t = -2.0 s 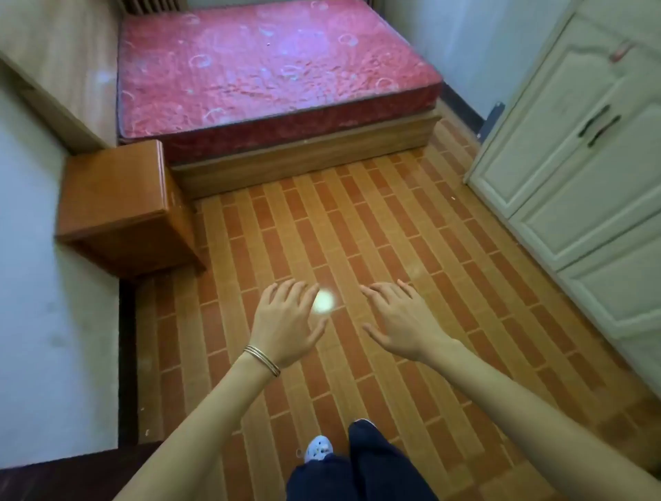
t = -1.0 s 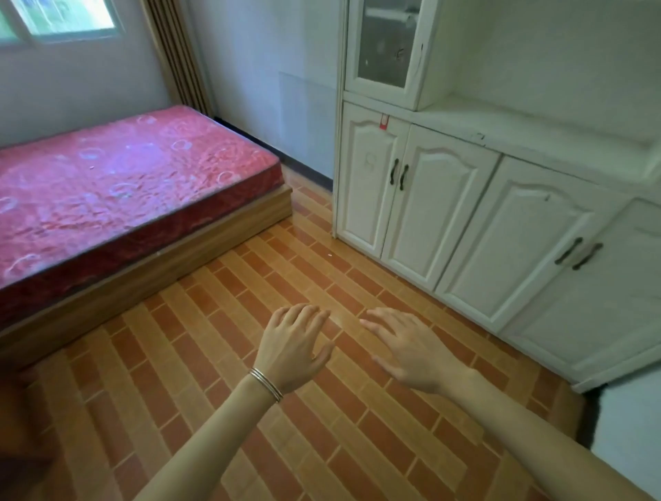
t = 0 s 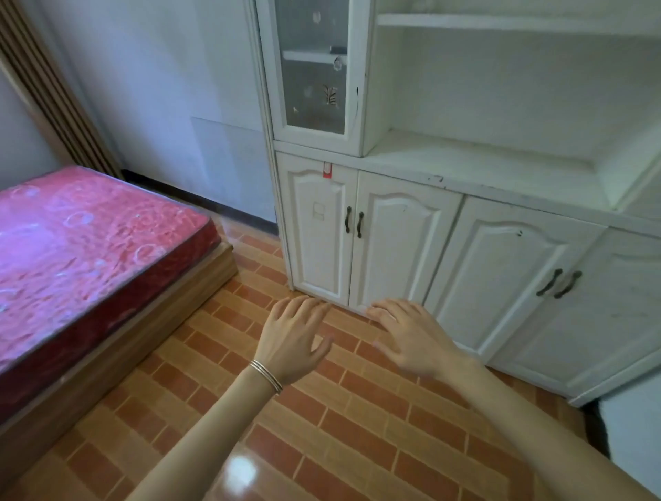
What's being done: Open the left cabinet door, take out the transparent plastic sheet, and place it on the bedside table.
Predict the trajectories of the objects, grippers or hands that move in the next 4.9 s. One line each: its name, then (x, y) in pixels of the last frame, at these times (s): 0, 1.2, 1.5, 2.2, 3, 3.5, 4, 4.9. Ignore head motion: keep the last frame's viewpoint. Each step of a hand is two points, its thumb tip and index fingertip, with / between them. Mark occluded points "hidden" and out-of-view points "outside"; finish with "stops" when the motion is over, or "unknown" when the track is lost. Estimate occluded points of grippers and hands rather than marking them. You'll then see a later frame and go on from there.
white-framed glass cabinet door with stickers: (313, 57) (313, 57) (313, 57) (313, 57) outside outside outside outside
left hand: (333, 334)/(327, 307) (351, 134)/(346, 123) (343, 102)/(341, 90) (356, 6)/outside outside outside outside outside
right hand: (371, 341)/(366, 310) (369, 136)/(368, 124) (363, 107)/(363, 96) (367, 24)/(370, 6) outside outside (296, 4)/outside (245, 16)/outside

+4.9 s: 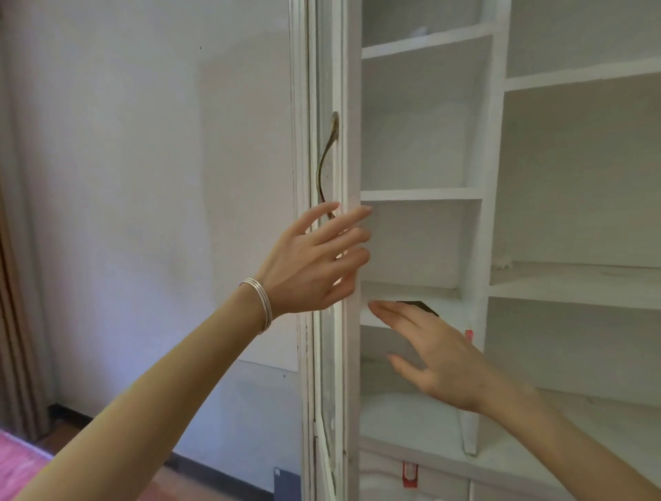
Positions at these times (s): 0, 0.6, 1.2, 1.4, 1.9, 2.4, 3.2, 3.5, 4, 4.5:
white-framed glass cabinet door with stickers: (333, 186) (255, 196) (263, 216) stops
transparent plastic sheet: hidden hidden (390, 362) (390, 362) (390, 362) (390, 362) (392, 371) (402, 406) (386, 478) outside
left hand: (356, 257)/(353, 256) (217, 261)/(218, 256) (287, 299)/(286, 284) (339, 315)/(336, 300) (407, 371)/(404, 353) (379, 388)/(378, 368) (369, 371)/(373, 369) (372, 394)/(377, 388) (341, 490)/(344, 478) outside
right hand: (386, 354)/(367, 302) (352, 353)/(343, 305) (404, 356)/(397, 312) (436, 350)/(428, 309) (456, 363)/(440, 331) (413, 376)/(407, 351) (419, 379)/(412, 357) (420, 397)/(411, 383) (414, 476)/(418, 474) outside

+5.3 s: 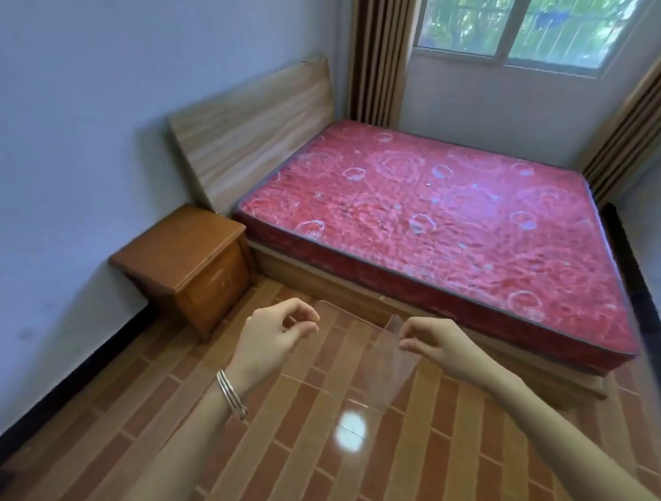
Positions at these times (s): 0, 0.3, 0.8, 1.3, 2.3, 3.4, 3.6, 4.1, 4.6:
transparent plastic sheet: (349, 356) (285, 307) (255, 223) (215, 195) (116, 177) (104, 220) (104, 221) (101, 218) (98, 217)
left hand: (319, 326)/(317, 324) (235, 286)/(245, 265) (233, 198)/(233, 203) (188, 180)/(187, 181) (75, 179)/(71, 177) (92, 227)/(92, 227) stops
right hand: (397, 345)/(402, 345) (324, 285)/(326, 291) (279, 204)/(274, 206) (233, 189)/(228, 183) (159, 192)/(162, 192) (128, 196)/(120, 188) (127, 198)/(120, 189) (128, 203)/(120, 193) (132, 205)/(124, 195)

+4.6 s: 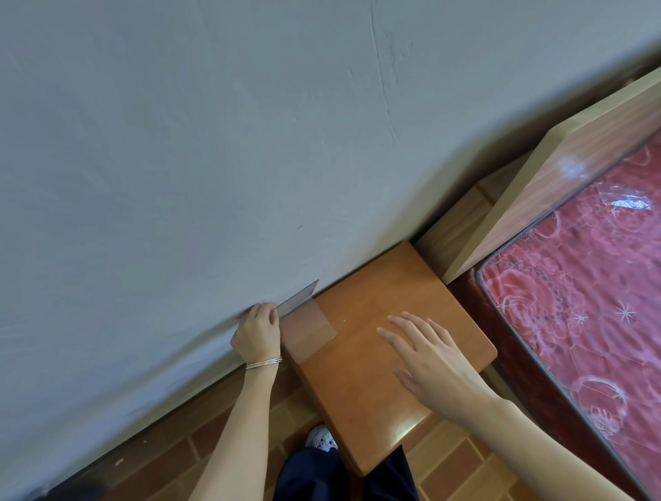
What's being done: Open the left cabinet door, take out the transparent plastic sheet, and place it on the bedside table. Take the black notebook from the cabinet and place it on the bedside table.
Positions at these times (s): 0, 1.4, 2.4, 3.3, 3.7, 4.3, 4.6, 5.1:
transparent plastic sheet: (303, 317) (293, 304) stops
left hand: (273, 319)/(275, 313) (343, 341)/(351, 324) unknown
right hand: (398, 390)/(384, 340) (472, 443)/(468, 383) unknown

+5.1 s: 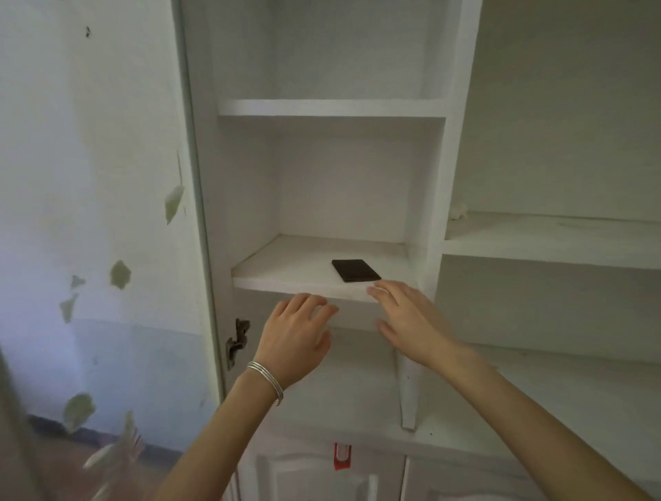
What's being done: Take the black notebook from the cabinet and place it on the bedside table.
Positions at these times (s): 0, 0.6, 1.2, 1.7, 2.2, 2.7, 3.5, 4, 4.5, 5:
small black notebook with gold lettering: (355, 271) (354, 272) (362, 290) (372, 399) outside hidden hidden hidden hidden hidden
left hand: (324, 339)/(332, 312) (316, 316)/(322, 290) (303, 296)/(312, 285) (344, 391)/(343, 389) outside unknown
right hand: (383, 326)/(374, 293) (367, 303)/(362, 282) (380, 297)/(369, 293) (378, 366)/(375, 378) outside unknown

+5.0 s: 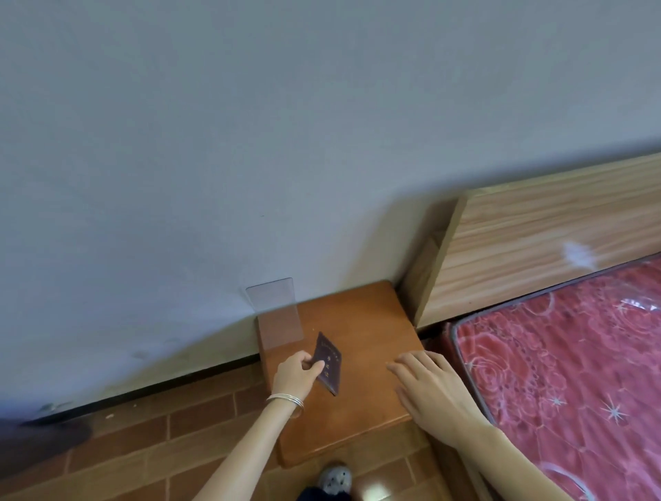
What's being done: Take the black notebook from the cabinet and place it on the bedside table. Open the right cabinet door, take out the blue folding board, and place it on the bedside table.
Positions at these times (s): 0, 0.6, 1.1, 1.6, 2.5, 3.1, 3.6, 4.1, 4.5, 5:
small black notebook with gold lettering: (327, 364) (318, 335) (321, 319) (315, 307) (384, 315) hidden hidden hidden hidden hidden
left hand: (321, 360)/(317, 364) (317, 356)/(304, 341) (336, 348)/(328, 324) (324, 331)/(317, 313) (530, 373)/(526, 357) unknown
right hand: (397, 388)/(388, 371) (386, 360)/(379, 342) (383, 358)/(376, 340) (383, 343)/(377, 327) (588, 418)/(588, 385) unknown

